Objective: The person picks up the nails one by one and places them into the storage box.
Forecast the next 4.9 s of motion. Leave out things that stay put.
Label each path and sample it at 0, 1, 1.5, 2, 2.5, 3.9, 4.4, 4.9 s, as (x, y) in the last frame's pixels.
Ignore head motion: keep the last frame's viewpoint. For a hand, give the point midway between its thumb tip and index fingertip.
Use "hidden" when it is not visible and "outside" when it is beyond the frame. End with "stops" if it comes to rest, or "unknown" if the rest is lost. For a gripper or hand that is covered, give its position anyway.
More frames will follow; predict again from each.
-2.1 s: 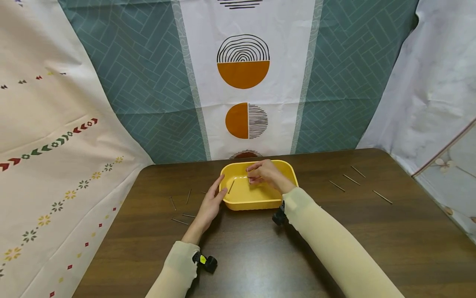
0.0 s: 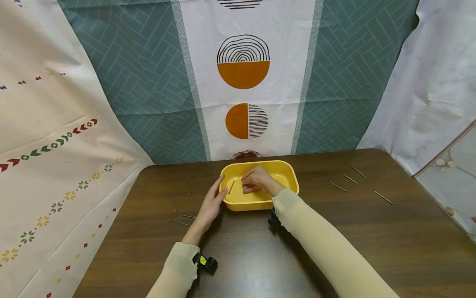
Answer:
thin metal nail: (242, 186) (232, 187) stops
right hand: (239, 182) (238, 181) (240, 174) (252, 167) (263, 160) (321, 159) (333, 168) (334, 172)

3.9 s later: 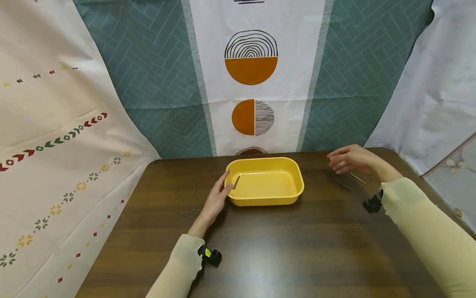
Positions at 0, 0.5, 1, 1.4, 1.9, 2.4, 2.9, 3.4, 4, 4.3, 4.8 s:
thin metal nail: (342, 185) (342, 185) (342, 185) (342, 185) (342, 185) (341, 184) (343, 183) (337, 179) (325, 172) (320, 169) (312, 166)
right hand: (328, 157) (339, 166) (341, 170) (339, 174) (338, 177) (337, 181) (339, 180) (331, 175) (319, 167) (315, 165) (306, 162)

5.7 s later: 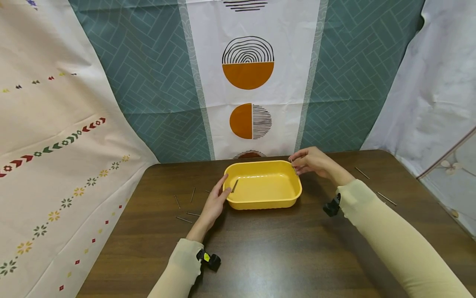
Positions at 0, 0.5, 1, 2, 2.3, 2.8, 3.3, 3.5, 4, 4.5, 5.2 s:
thin metal nail: (294, 166) (285, 167) (277, 168) (262, 173) (257, 176) (250, 179) (245, 181) (245, 184) (245, 186) (243, 185) (236, 186)
right hand: (289, 162) (281, 162) (273, 164) (259, 169) (253, 170) (246, 174) (242, 176) (242, 178) stops

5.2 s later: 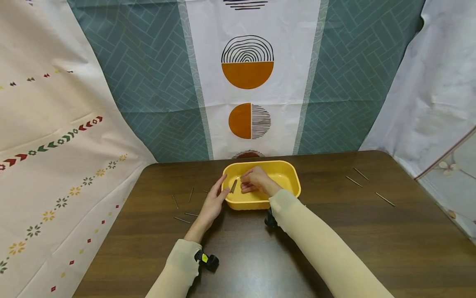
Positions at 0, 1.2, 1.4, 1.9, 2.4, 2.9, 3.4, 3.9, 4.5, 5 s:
right hand: (237, 179) (257, 161) (263, 159) (285, 153) (306, 154) (319, 159) (331, 163) (343, 167) (349, 167) (352, 170)

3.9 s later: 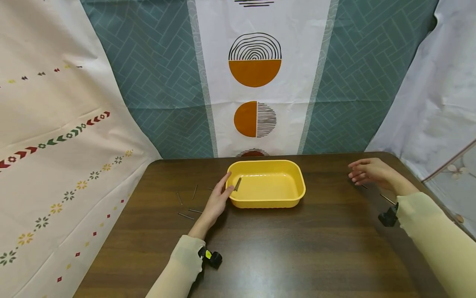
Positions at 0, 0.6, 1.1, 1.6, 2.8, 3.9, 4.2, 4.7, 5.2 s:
thin metal nail: (360, 183) (360, 183) (360, 183) (360, 183) (354, 179) (338, 176) (332, 175) (324, 171) (318, 168)
right hand: (349, 167) (355, 168) (358, 171) (354, 174) (350, 175) (333, 170) (327, 170) (320, 166) (314, 162)

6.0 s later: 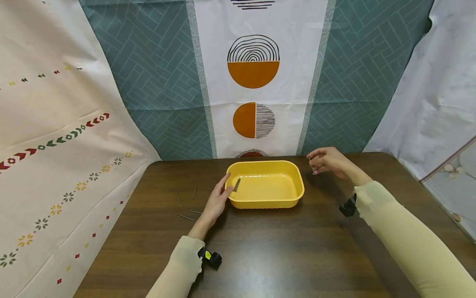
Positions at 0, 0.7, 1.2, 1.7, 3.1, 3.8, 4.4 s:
thin metal nail: (311, 165) (306, 161) (296, 160) (281, 162) (252, 171) (248, 180) (247, 184)
right hand: (307, 160) (301, 156) (292, 156) (277, 156) (249, 167) (244, 172) (243, 177)

